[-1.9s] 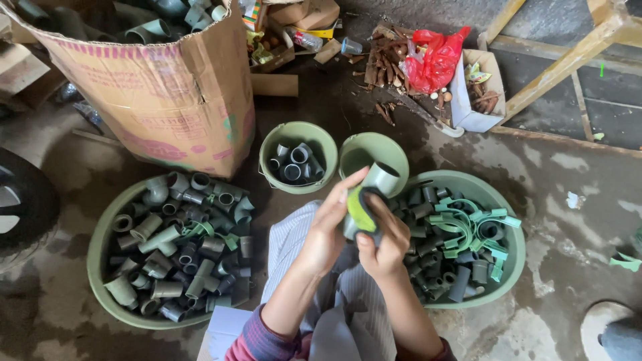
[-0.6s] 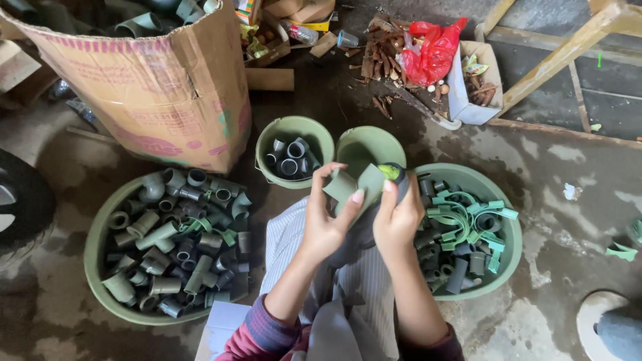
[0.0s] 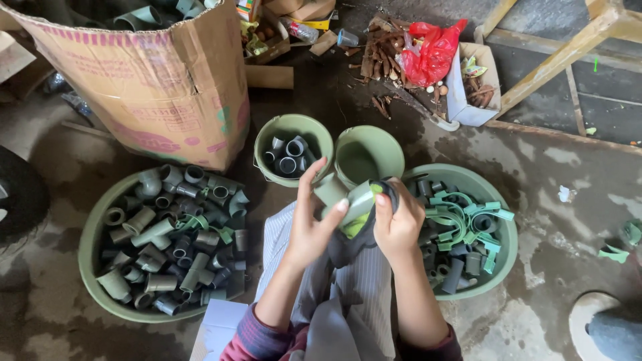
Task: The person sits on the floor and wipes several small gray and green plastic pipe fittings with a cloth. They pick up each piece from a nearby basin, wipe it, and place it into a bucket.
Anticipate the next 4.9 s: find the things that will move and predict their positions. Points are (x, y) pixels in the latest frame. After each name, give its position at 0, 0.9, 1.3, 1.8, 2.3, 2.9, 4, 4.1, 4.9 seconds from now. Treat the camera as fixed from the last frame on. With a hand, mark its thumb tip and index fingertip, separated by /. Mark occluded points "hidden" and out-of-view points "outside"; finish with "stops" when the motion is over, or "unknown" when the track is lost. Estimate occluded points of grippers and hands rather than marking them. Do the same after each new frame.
gray-green T-shaped pipe fitting: (347, 200) (339, 185) (342, 189) (328, 180) (336, 203) (327, 191) (329, 196) (324, 191) (342, 197)
lime green and dark gray cloth: (365, 216) (355, 221) (359, 216) (349, 212) (359, 218) (354, 216) (359, 221) (361, 219) (367, 229)
left hand: (344, 202)/(320, 156) (324, 181)/(325, 176) (330, 181)/(330, 179) (318, 174)/(322, 184) (333, 184)/(345, 192) (321, 171)/(335, 166) (319, 176)/(336, 177) (307, 173)/(334, 182) (349, 194)/(339, 187)
right hand: (379, 192)/(374, 190) (355, 219)/(366, 198) (367, 204)/(370, 188) (335, 223)/(349, 197) (353, 215)/(352, 216) (358, 205)/(348, 204) (365, 202)/(368, 193) (368, 200)/(373, 191) (353, 231)/(373, 226)

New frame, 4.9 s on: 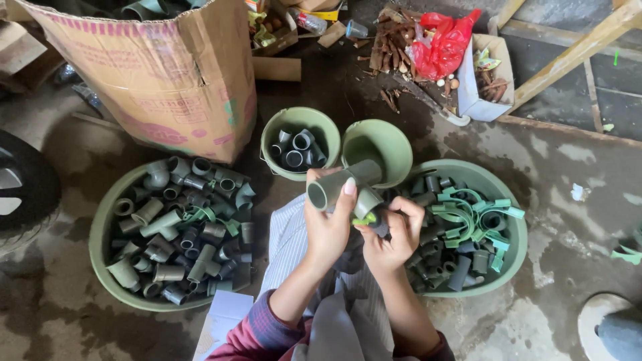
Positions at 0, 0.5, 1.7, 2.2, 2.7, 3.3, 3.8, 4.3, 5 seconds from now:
gray-green T-shaped pipe fitting: (344, 187) (338, 173) (374, 201) (336, 173) (358, 180) (367, 191) (347, 182) (349, 181) (327, 174)
lime green and dark gray cloth: (370, 220) (367, 205) (371, 236) (364, 193) (379, 190) (376, 214) (380, 208) (366, 211) (346, 188)
left hand: (352, 184)/(342, 177) (349, 181)/(324, 167) (381, 222)/(373, 182) (342, 182)/(332, 160) (368, 192)/(349, 162) (370, 202)/(365, 174) (330, 175)/(343, 167) (344, 180)/(340, 169) (314, 171)/(328, 170)
right hand: (355, 221)/(376, 216) (350, 202)/(365, 199) (404, 183)/(387, 196) (355, 204)/(361, 182) (379, 189)/(382, 171) (403, 174)/(379, 188) (418, 172)/(397, 172) (371, 174)/(368, 170) (350, 197)/(344, 165)

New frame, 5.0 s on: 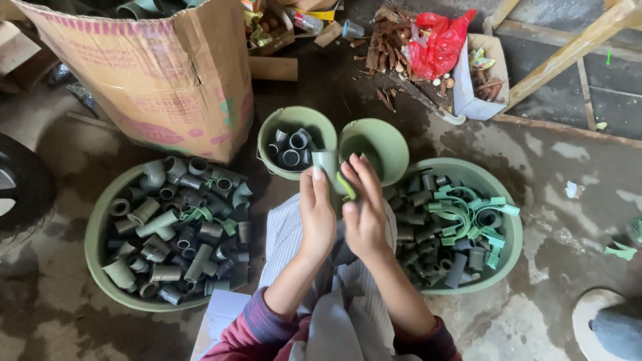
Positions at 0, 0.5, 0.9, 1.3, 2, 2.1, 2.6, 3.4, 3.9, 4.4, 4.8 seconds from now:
gray-green T-shaped pipe fitting: (327, 175) (331, 168) (342, 162) (345, 167) (337, 171) (336, 165) (337, 166) (345, 188) (352, 186) (345, 187) (350, 168)
lime green and dark gray cloth: (346, 189) (346, 194) (351, 190) (363, 198) (345, 192) (339, 194) (350, 190) (359, 192) (365, 207) (358, 200) (361, 196)
left hand: (314, 173)/(328, 171) (321, 164)/(328, 163) (331, 158)/(337, 158) (318, 154)/(323, 138) (312, 161)/(346, 135) (304, 155)/(340, 131) (339, 173)/(327, 143) (340, 159)/(341, 165) (361, 191)/(356, 176) (343, 158)/(349, 166) (335, 160)/(331, 148)
right hand: (350, 198)/(344, 166) (341, 202)/(347, 171) (353, 191)/(357, 161) (396, 161)/(380, 144) (348, 196)/(354, 157) (341, 199)/(349, 160) (353, 198)/(364, 167) (366, 180)/(383, 141) (389, 155)/(367, 149) (360, 198)/(349, 176) (362, 197)/(366, 171)

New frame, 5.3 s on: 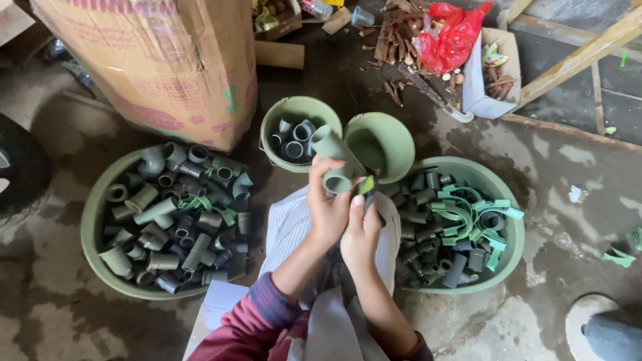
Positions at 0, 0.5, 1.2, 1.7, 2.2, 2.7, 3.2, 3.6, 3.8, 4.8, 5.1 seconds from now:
gray-green T-shaped pipe fitting: (337, 158) (306, 128) (315, 130) (322, 129) stops
long green T-shaped pipe fitting: (155, 213) (155, 213) (155, 213) (155, 213) (155, 213) (162, 209) (170, 186) (240, 147) (306, 153) (339, 185) (347, 188)
lime green and dark gray cloth: (365, 189) (336, 186) (329, 158) (313, 145) (212, 186) (201, 207) (212, 198) (289, 174) (348, 186) (364, 180) (373, 177)
left hand: (360, 177)/(340, 165) (318, 136)/(295, 123) (316, 131)/(305, 124) (301, 135)/(300, 128) (191, 185)/(182, 181) (173, 210)/(156, 211) (169, 198)/(147, 216) (245, 169)/(225, 157) (306, 176)/(284, 157) (335, 191)/(344, 159) (339, 193)/(357, 175)
right hand: (359, 199)/(358, 186) (322, 142)/(327, 137) (328, 134)/(329, 132) (302, 123)/(302, 122) (190, 173)/(194, 167) (180, 203)/(192, 200) (194, 176)/(201, 172) (276, 141)/(282, 139) (346, 151)/(349, 150) (363, 247)/(348, 191) (372, 194)/(367, 160)

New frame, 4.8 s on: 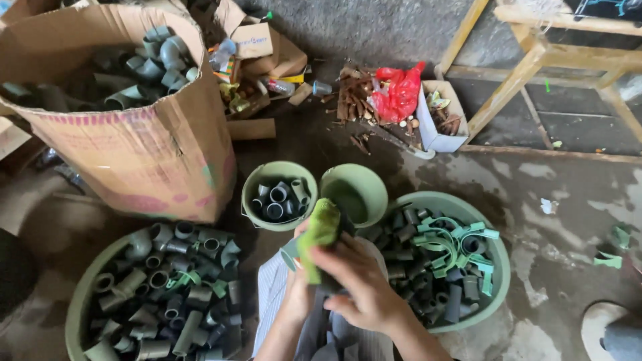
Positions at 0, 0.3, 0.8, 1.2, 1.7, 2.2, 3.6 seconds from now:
long green T-shaped pipe fitting: (304, 247) (308, 249) (322, 244) (323, 244) (328, 245) (318, 242) (329, 232)
lime green and dark gray cloth: (323, 239) (336, 234) (353, 224) (347, 227) (348, 239) (343, 234) (352, 247)
left hand: (303, 252)/(312, 221) (304, 255)/(322, 234) (319, 255)/(336, 228) (334, 244)/(326, 234) (344, 246)/(322, 230) (332, 241)/(324, 228) (345, 237)/(342, 237)
right hand: (330, 302)/(312, 251) (338, 249)/(329, 219) (360, 240)/(358, 226) (352, 240)/(348, 232) (370, 231)/(361, 224) (351, 247)/(344, 237) (365, 229)/(364, 230)

